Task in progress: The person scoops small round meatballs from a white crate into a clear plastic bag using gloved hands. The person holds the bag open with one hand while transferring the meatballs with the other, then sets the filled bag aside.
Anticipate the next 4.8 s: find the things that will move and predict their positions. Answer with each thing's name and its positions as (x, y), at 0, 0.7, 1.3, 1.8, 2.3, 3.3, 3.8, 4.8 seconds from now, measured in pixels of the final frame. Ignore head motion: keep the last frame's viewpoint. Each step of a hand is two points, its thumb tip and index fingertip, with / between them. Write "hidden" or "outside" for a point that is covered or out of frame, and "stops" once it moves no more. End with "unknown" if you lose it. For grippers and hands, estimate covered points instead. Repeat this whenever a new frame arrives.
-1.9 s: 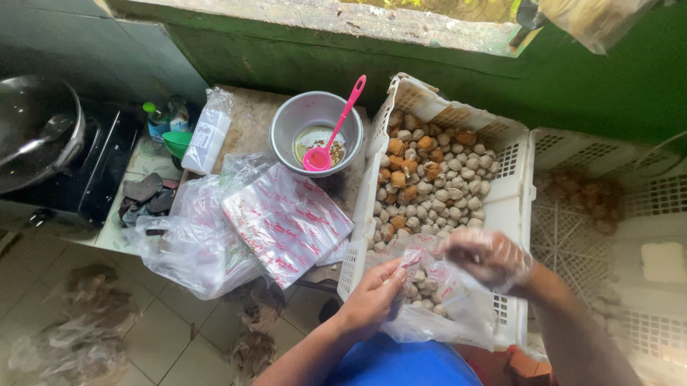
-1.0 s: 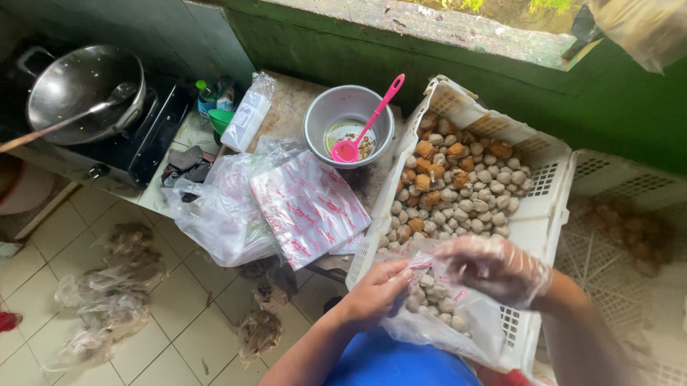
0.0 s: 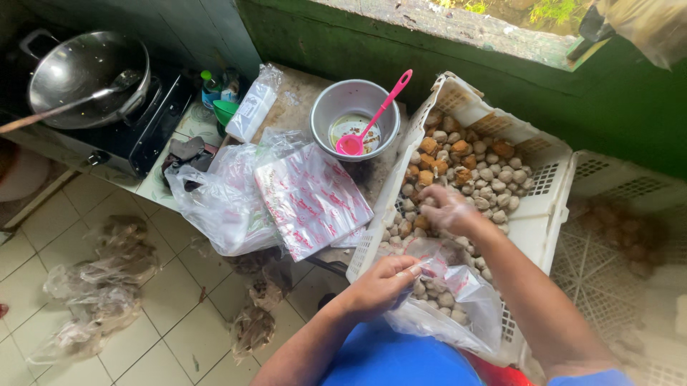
left hand: (420, 269)/(435, 277) (425, 295)/(436, 301) (415, 271)/(433, 270) (423, 285)/(436, 294) (421, 280)/(438, 284) (414, 272)/(432, 272) (414, 291)/(422, 302) (416, 279)/(437, 278)
right hand: (423, 207)/(421, 197) (410, 218)/(402, 212) (473, 309)/(459, 296) (408, 221)/(401, 215) (477, 216)/(472, 215) (437, 323)/(433, 303) (470, 234)/(468, 220) (480, 328)/(471, 299)

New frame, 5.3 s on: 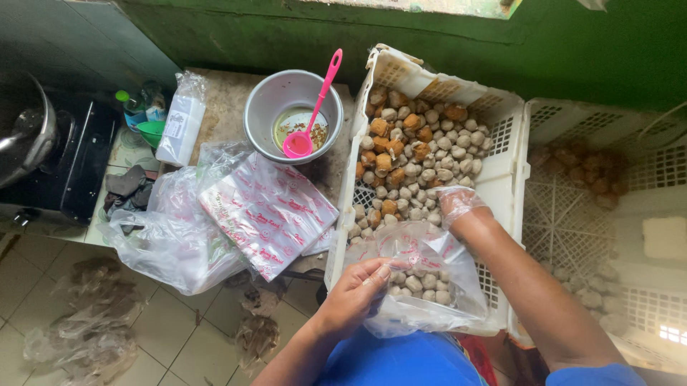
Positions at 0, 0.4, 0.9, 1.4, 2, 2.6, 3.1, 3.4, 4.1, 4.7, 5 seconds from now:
small grey meatball: hidden hidden (454, 201) (442, 253) (413, 303) hidden hidden hidden hidden hidden hidden
left hand: (389, 271)/(410, 267) (398, 281)/(418, 280) (395, 276)/(416, 271) (382, 260)/(401, 251) (382, 261)/(403, 254) (384, 264)/(404, 255) (383, 261)/(404, 254) (382, 263)/(404, 254) (378, 259)/(399, 251) stops
right hand: (448, 211)/(441, 199) (445, 201)/(440, 188) (448, 208)/(445, 200) (446, 268)/(422, 242) (447, 295)/(427, 281) (434, 196)/(430, 187) (413, 182)/(404, 169) (425, 202)/(426, 196) (429, 188)/(433, 182) (441, 194)/(436, 189) (455, 216)/(456, 211)

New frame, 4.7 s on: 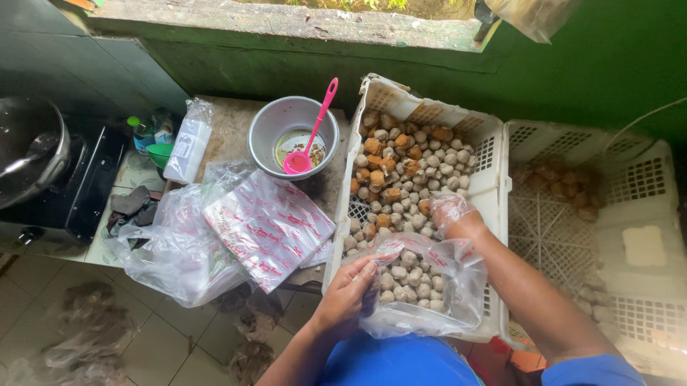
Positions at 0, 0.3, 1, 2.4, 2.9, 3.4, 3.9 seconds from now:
right hand: (432, 212)/(427, 207) (444, 229)/(446, 225) (444, 193)/(441, 190) (415, 307)/(405, 290) (440, 212)/(439, 209) (431, 283)/(420, 267) (419, 201)/(423, 188)

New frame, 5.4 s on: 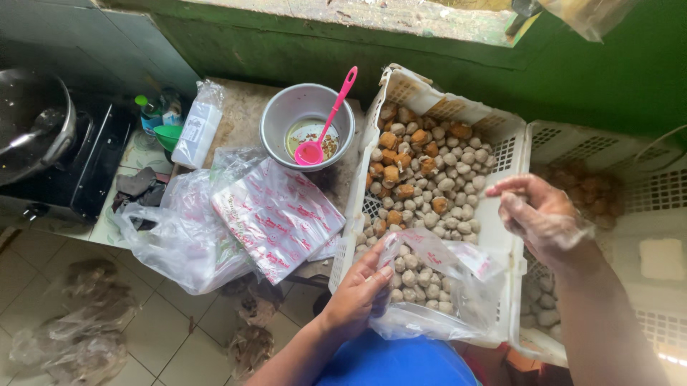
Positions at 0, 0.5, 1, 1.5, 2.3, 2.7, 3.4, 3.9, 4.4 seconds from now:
clear plastic bag of meatballs: (432, 285) (412, 286) (423, 287) (419, 289) (429, 287) (429, 286) (431, 283) (420, 277) (404, 278)
left hand: (389, 271)/(395, 236) (392, 275)/(398, 238) (386, 278)/(392, 241) (377, 279)/(381, 243) (381, 277)/(385, 240) (382, 278)/(386, 240) (385, 272)/(389, 233) (372, 271)/(379, 237) (358, 271)/(363, 236)
right hand: (506, 200)/(491, 196) (425, 309)/(418, 295) (508, 239)/(499, 226) (435, 233)/(431, 229) (450, 193)/(448, 182) (452, 196)/(451, 187) (454, 194)/(452, 182) (447, 195)/(445, 186) (435, 203)/(434, 193)

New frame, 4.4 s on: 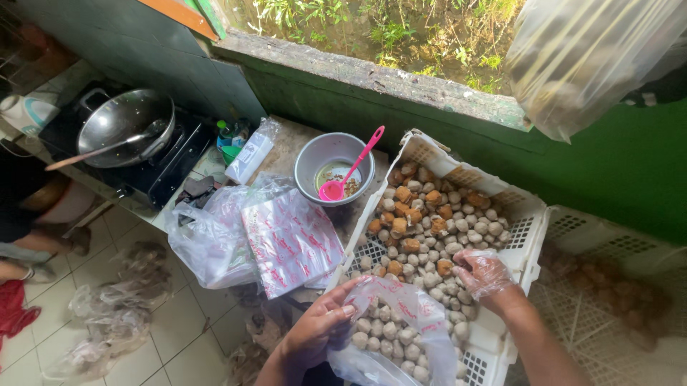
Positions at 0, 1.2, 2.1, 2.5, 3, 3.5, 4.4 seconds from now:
clear plastic bag of meatballs: (395, 332) (416, 330) (420, 345) (418, 345) (422, 351) (405, 343) (407, 344)
left hand: (351, 311)/(368, 280) (381, 299)/(400, 284) (379, 328)/(397, 328) (377, 331)/(393, 331) (378, 341)/(397, 339) (379, 326)/(401, 322) (381, 326)/(396, 295)
right hand: (456, 269)/(458, 259) (465, 250)/(468, 239) (476, 263)/(480, 264) (452, 252)/(457, 239) (453, 272)/(452, 260) (433, 344)/(429, 336) (433, 335)/(429, 317)

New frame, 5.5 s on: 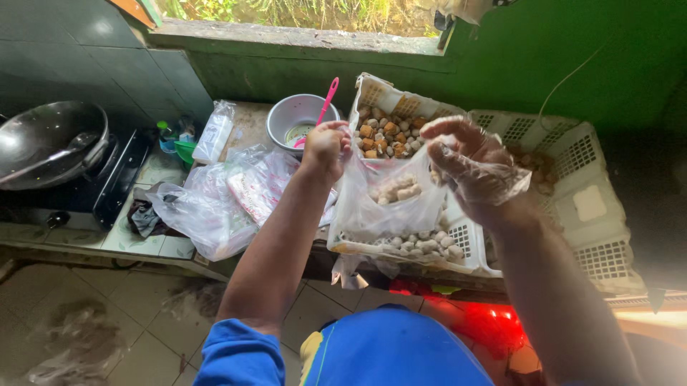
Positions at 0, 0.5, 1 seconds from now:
clear plastic bag of meatballs: (392, 198) (423, 158) (330, 293)
left hand: (348, 126)/(349, 113) outside (323, 170)/(310, 130)
right hand: (448, 139)/(444, 133) (455, 98)/(457, 56) (331, 247)/(296, 185)

